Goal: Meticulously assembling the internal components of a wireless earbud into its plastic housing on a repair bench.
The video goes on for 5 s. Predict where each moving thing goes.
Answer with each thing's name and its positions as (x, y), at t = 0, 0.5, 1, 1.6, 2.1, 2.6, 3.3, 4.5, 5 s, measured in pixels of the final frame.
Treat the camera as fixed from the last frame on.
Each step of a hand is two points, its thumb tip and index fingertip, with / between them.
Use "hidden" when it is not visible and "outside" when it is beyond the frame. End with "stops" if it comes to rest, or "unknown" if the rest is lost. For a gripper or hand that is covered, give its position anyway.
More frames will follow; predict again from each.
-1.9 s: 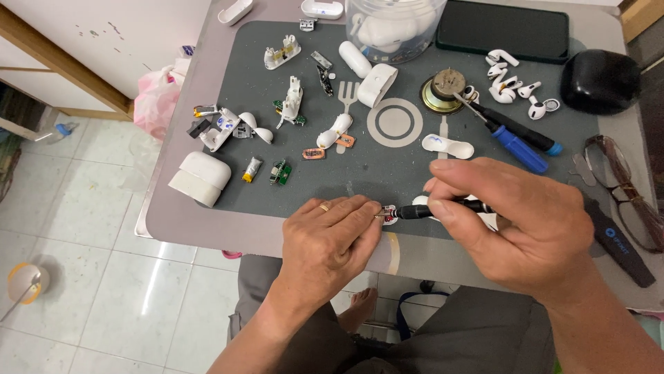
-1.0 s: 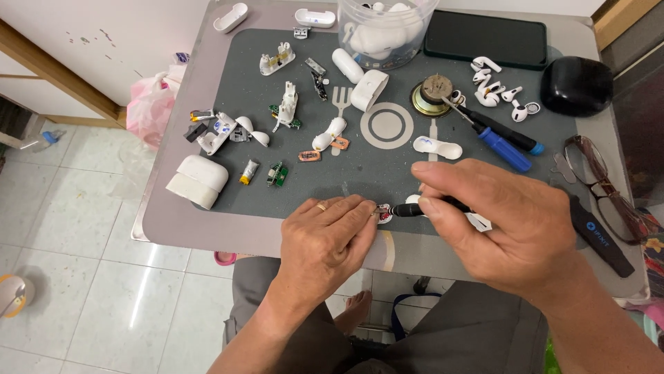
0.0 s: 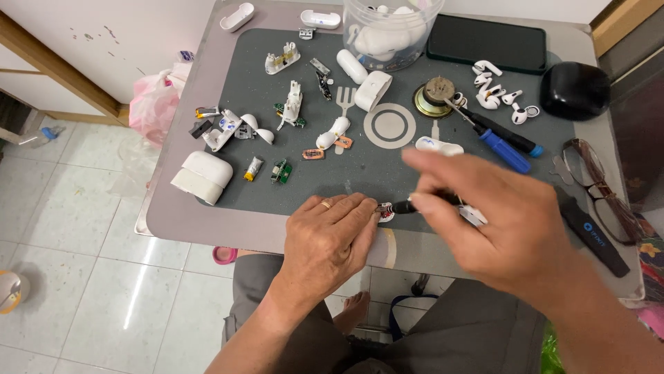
black precision screwdriver: (413, 206) (421, 206) (436, 205) (437, 207) (435, 189) (453, 199) (446, 204) hidden (428, 201)
left hand: (374, 206)/(374, 209) (373, 207)/(374, 209) (375, 210)/(375, 209) (376, 208)/(376, 209) (376, 208)/(376, 210) (383, 216)/(380, 207) stops
right hand: (418, 199)/(410, 164) (406, 207)/(390, 167) (417, 197)/(409, 168) (417, 198)/(413, 170) (416, 190)/(410, 136) (430, 196)/(426, 151) (426, 194)/(413, 162) (411, 201)/(380, 166) (401, 194)/(381, 153)

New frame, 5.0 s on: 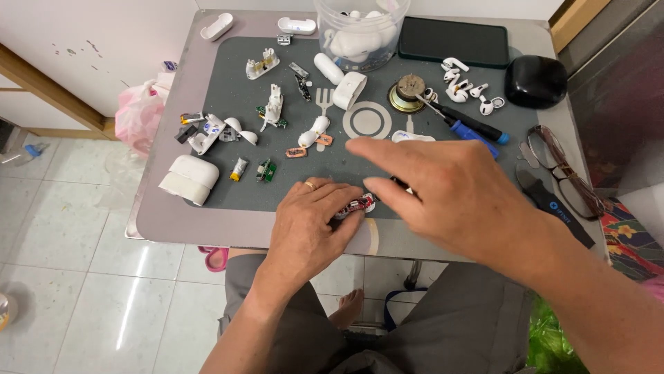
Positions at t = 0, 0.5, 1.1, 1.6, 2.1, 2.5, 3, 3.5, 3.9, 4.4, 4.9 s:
black precision screwdriver: (400, 185) (391, 180) (392, 184) (393, 181) (396, 190) (387, 186) (397, 183) (384, 187) (389, 183) (396, 179) (409, 188)
white case insert with red circuit board: (356, 206) (355, 206) (354, 208) (352, 208) (353, 208) (353, 207) (353, 207) (354, 208) (355, 209) (338, 195) (333, 203)
left hand: (361, 206)/(363, 196) (362, 207)/(364, 196) (361, 207)/(362, 194) (359, 208)/(359, 195) (356, 209)/(359, 196) (355, 208)/(358, 195) (355, 209)/(359, 194) (357, 210)/(365, 197) (358, 210)/(363, 198) (341, 196)/(348, 182) (336, 211)/(352, 197)
right hand: (376, 181)/(355, 143) (380, 178)/(339, 137) (383, 182)/(351, 140) (371, 183)/(353, 143) (367, 182)/(354, 154) (377, 188)/(344, 143) (375, 181)/(363, 142) (365, 181)/(343, 146) (367, 180)/(349, 148) (389, 172)/(378, 158) (402, 177)/(406, 189)

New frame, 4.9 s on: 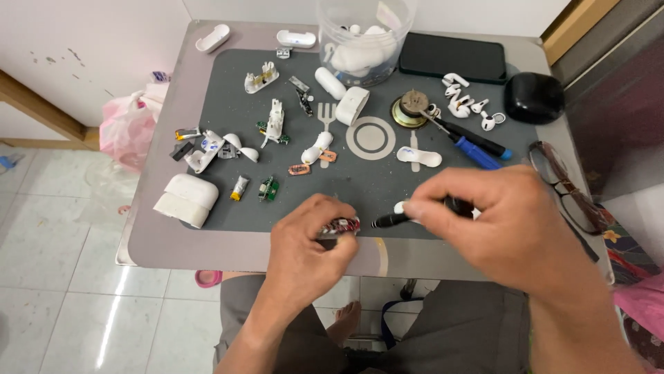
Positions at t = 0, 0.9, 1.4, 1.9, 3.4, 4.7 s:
black precision screwdriver: (420, 213) (378, 193) (372, 184) stops
white case insert with red circuit board: (338, 226) (329, 208) (326, 208) (329, 209) hidden (305, 214)
white inner lid liner with blue marking: (418, 157) (418, 157) (418, 157) (418, 157) (415, 156) (449, 164)
white oval outer lid shell: (403, 208) (403, 208) (403, 208) (403, 208) (563, 175) (560, 193)
left hand: (341, 235)/(358, 220) (336, 220)/(334, 198) (337, 216)/(334, 199) (341, 214)/(341, 191) (405, 165)/(412, 165) (437, 173)/(451, 141)
right hand: (413, 203)/(417, 214) (384, 212)/(374, 212) (355, 304)/(360, 294) (491, 326)/(492, 315) (580, 177)/(533, 173) (579, 194)/(534, 190)

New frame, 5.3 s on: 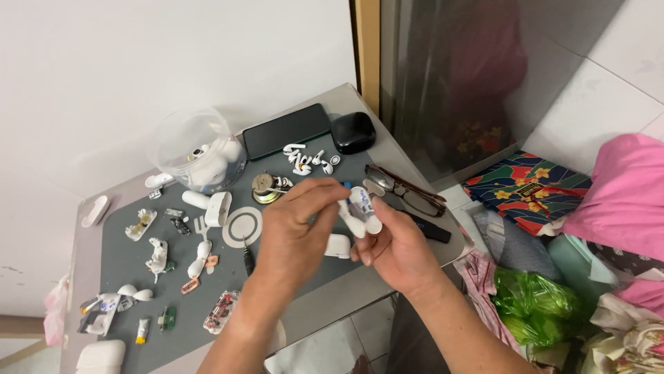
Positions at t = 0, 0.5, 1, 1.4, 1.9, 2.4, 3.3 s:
white inner lid liner with blue marking: (351, 218) (367, 215) (365, 214) (353, 214) (349, 211) (350, 219) (357, 218)
white oval outer lid shell: (365, 209) (372, 210) (369, 212) (356, 212) (351, 210) (346, 219) (354, 219)
left hand: (335, 202)/(349, 194) (354, 196)/(368, 186) (355, 203)/(359, 187) (346, 200)/(347, 187) (342, 203)/(348, 193) (345, 201)/(351, 195) (351, 208)/(365, 196)
right hand: (377, 202)/(354, 225) (371, 204)/(362, 233) (366, 214)/(362, 246) (358, 215)/(341, 229) (348, 224)/(342, 241) (353, 226)/(347, 245) (356, 226)/(363, 257)

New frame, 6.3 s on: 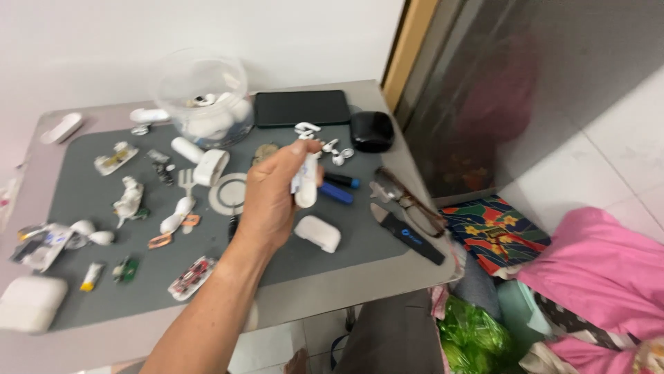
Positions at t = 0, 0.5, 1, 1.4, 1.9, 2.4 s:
white inner lid liner with blue marking: (306, 181) (309, 212) (320, 204) (347, 185) (353, 194) (353, 190)
white oval outer lid shell: (304, 181) (309, 212) (320, 200) (353, 185) (355, 194) (356, 190)
left hand: (302, 146)/(319, 144) (329, 167)/(335, 168) (322, 157)/(328, 189) (334, 182)/(339, 164) (351, 195)/(356, 173) (337, 186)/(349, 182)

